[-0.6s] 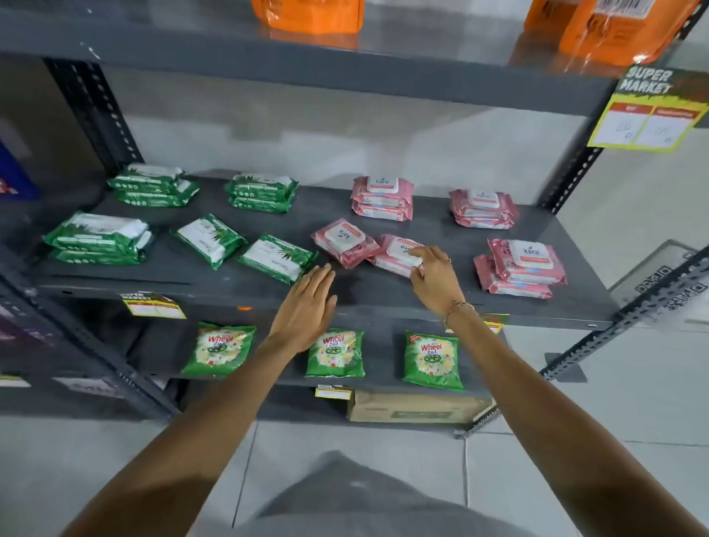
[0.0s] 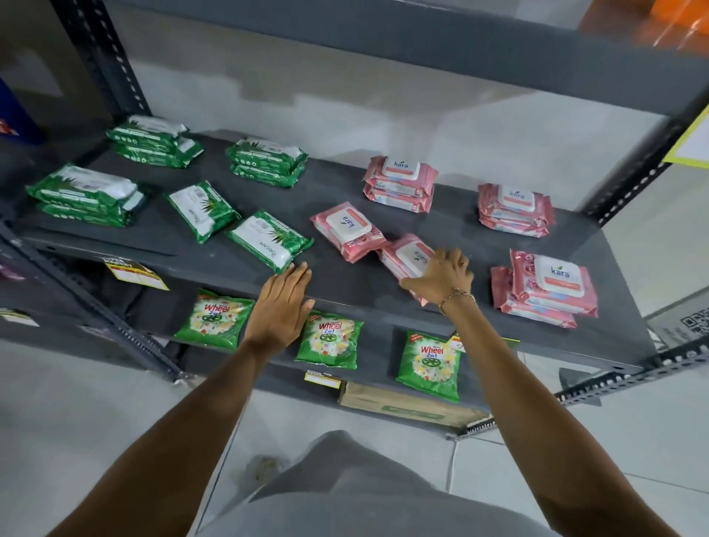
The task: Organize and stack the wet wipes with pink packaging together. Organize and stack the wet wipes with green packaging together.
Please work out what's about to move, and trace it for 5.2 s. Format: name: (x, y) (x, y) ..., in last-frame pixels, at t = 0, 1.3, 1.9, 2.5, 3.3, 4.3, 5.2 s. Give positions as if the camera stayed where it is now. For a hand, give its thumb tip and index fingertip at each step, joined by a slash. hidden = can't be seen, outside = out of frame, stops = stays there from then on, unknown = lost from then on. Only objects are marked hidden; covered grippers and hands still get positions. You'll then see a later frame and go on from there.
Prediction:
pink wet wipes pack: (412, 262) (346, 211) (387, 225) (376, 225) (387, 241) (376, 243) (376, 243)
pink wet wipes pack: (348, 230) (348, 230) (367, 255) (383, 253) (381, 272) (360, 269) (360, 269)
green wet wipes pack: (269, 240) (269, 240) (269, 240) (269, 240) (269, 240) (258, 238) (208, 172)
left hand: (311, 300)/(304, 278) (349, 293)/(344, 270) (372, 218)/(367, 239) (361, 226)/(372, 243) (368, 232)/(373, 251) (163, 266)/(168, 255) (155, 263)/(154, 243)
right hand: (402, 284)/(438, 255) (355, 189)/(362, 212) (374, 242)/(379, 260) (395, 206)/(393, 243) (403, 245)/(411, 265) (263, 237)/(274, 225) (193, 187)/(230, 178)

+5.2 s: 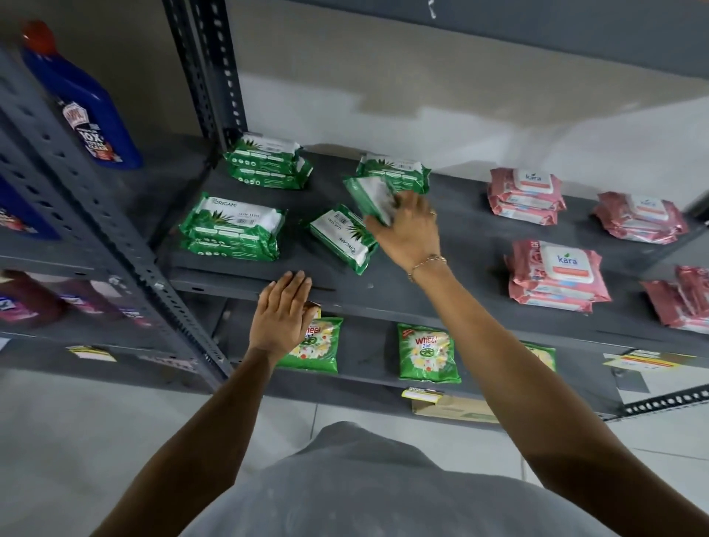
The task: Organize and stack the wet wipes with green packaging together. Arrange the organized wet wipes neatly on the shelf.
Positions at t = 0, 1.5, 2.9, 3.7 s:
green wet wipes pack: (373, 198) (368, 229) (400, 242) (400, 242)
green wet wipes pack: (345, 237) (377, 259) (395, 268) (395, 268)
left hand: (312, 298)/(300, 275) (346, 229)/(330, 252) (414, 204)/(391, 178) (410, 225)/(386, 203)
right hand: (368, 217)/(397, 204) (389, 212)/(398, 234) (545, 221)/(534, 221) (549, 254)/(550, 238)

